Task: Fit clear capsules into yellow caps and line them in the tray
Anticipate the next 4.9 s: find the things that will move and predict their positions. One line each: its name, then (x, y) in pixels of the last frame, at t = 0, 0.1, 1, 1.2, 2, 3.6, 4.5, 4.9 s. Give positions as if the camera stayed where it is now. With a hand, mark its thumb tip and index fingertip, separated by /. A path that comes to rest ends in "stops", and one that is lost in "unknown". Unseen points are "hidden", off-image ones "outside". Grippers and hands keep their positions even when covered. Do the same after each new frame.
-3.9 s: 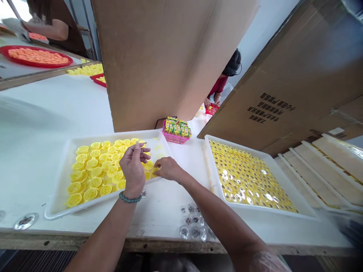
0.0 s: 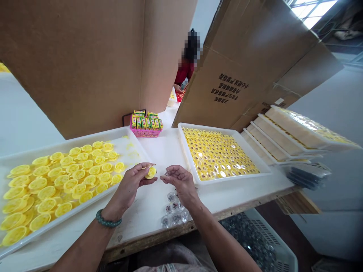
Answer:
yellow plastic cap: (151, 172) (151, 172) (156, 176) (156, 173) (155, 175) (194, 151) hidden hidden
clear printed capsule: (163, 176) (164, 175) (158, 174) (157, 171) (156, 173) (195, 150) hidden hidden
left hand: (151, 167)/(154, 166) (152, 166)/(155, 165) (159, 170)/(163, 168) (161, 175)/(164, 168) (162, 178)/(162, 172) unknown
right hand: (165, 177)/(168, 171) (165, 177)/(169, 173) (160, 175)/(158, 172) (161, 174)/(160, 172) (164, 175)/(161, 174) (195, 149)/(193, 152) unknown

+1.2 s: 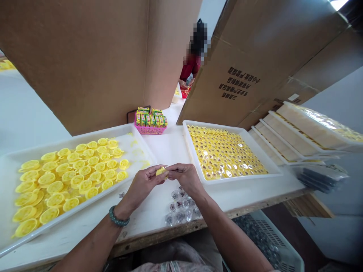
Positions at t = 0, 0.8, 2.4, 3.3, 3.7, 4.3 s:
yellow plastic cap: (161, 172) (160, 174) (200, 150) hidden hidden hidden
clear printed capsule: (162, 169) (160, 171) (201, 149) hidden hidden hidden
right hand: (166, 172)/(165, 170) (168, 174)/(166, 173) (201, 148)/(198, 150) unknown

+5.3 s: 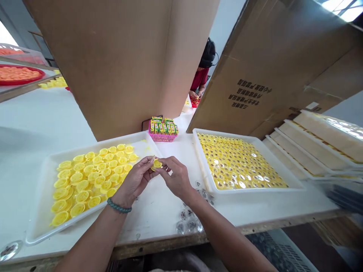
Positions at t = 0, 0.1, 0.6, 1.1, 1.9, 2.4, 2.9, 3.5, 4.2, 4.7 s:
yellow plastic cap: (157, 164) (152, 161) (138, 157) (141, 161) (170, 180) (171, 179) (169, 179) (164, 174) (171, 178) (171, 178)
clear printed capsule: hidden hidden hidden hidden hidden hidden hidden (173, 190) (185, 187) (186, 184)
thin wooden pick: (151, 158) (150, 155) (138, 149) (151, 158) (171, 173) (173, 173) (170, 172) (166, 167) (172, 170) (171, 171)
left hand: (154, 160)/(156, 158) (150, 157)/(152, 155) (137, 152)/(141, 149) (141, 155)/(143, 157) (170, 172)/(173, 174) (172, 173)/(173, 175) (171, 172)/(173, 174) (165, 168)/(167, 168) (170, 172)/(174, 172) (171, 172)/(173, 173)
right hand: (160, 168)/(158, 160) (160, 164)/(157, 157) (155, 169)/(151, 168) (147, 158)/(144, 158) (194, 200)/(189, 195) (182, 190)/(181, 189) (183, 191)/(176, 188) (172, 194)/(171, 188) (185, 186)/(183, 178) (188, 183)/(187, 176)

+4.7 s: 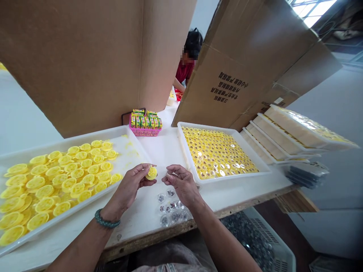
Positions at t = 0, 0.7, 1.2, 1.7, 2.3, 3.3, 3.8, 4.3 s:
yellow plastic cap: (151, 173) (156, 172) (156, 173) (158, 175) (157, 176) (207, 131) (205, 131) hidden
clear printed capsule: (167, 178) (164, 172) (159, 172) (159, 172) (158, 174) hidden hidden hidden
left hand: (151, 167)/(155, 167) (155, 168)/(159, 163) (155, 171)/(156, 164) (157, 172)/(160, 166) (164, 179)/(158, 163) unknown
right hand: (168, 177)/(169, 169) (167, 170)/(167, 169) (161, 171)/(162, 173) (159, 173)/(162, 175) (161, 175)/(158, 173) (210, 127)/(210, 128) (203, 130)/(203, 131) (198, 134)/(196, 130)

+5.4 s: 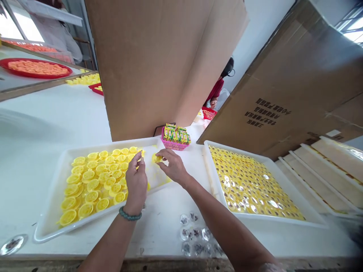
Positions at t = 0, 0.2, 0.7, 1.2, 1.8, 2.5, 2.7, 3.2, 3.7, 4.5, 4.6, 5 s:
yellow plastic cap: (157, 158) (158, 162) (158, 166) (160, 170) (161, 166) (164, 169) (162, 166) (164, 170) (163, 171) (182, 192) (186, 197) (183, 194)
thin wooden pick: hidden (145, 159) hidden hidden hidden (159, 164) (159, 161) hidden hidden (183, 185) (185, 189) (182, 187)
left hand: (144, 160)/(142, 152) (150, 160)/(150, 154) (159, 165)/(158, 161) (160, 162)/(162, 164) (162, 163)/(161, 161) (163, 166)/(165, 164) (159, 164)/(161, 162) (164, 167)/(164, 164) (165, 167)/(165, 165) (186, 186)/(185, 184) (190, 191)/(189, 188) (188, 190)/(186, 186)
right hand: (159, 162)/(155, 156) (160, 166)/(155, 160) (162, 170)/(155, 164) (161, 171)/(161, 168) (164, 169)/(161, 169) (169, 170)/(166, 172) (171, 168)/(168, 168) (169, 168)/(164, 169) (166, 167)/(163, 168) (193, 195)/(189, 195) (194, 213)/(189, 208) (187, 215)/(185, 216)

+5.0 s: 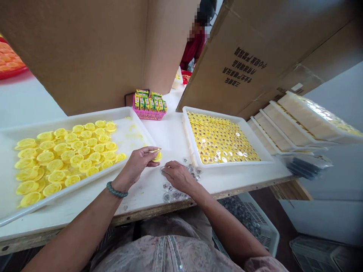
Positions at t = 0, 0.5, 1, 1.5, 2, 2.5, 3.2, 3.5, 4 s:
yellow plastic cap: (157, 156) (153, 154) (155, 154) (157, 154) (157, 155) (158, 153) (159, 151) stops
clear printed capsule: (163, 171) (167, 167) (170, 164) (172, 158) (169, 155) (164, 149) (159, 149) (157, 149) (159, 147)
right hand: (165, 174)/(164, 175) (168, 164)/(167, 165) (172, 162)/(172, 157) (175, 156)/(175, 146) (170, 154)/(167, 152) (166, 154)/(163, 144) (163, 157)/(169, 143) (162, 157)/(167, 143) (167, 154)/(169, 141)

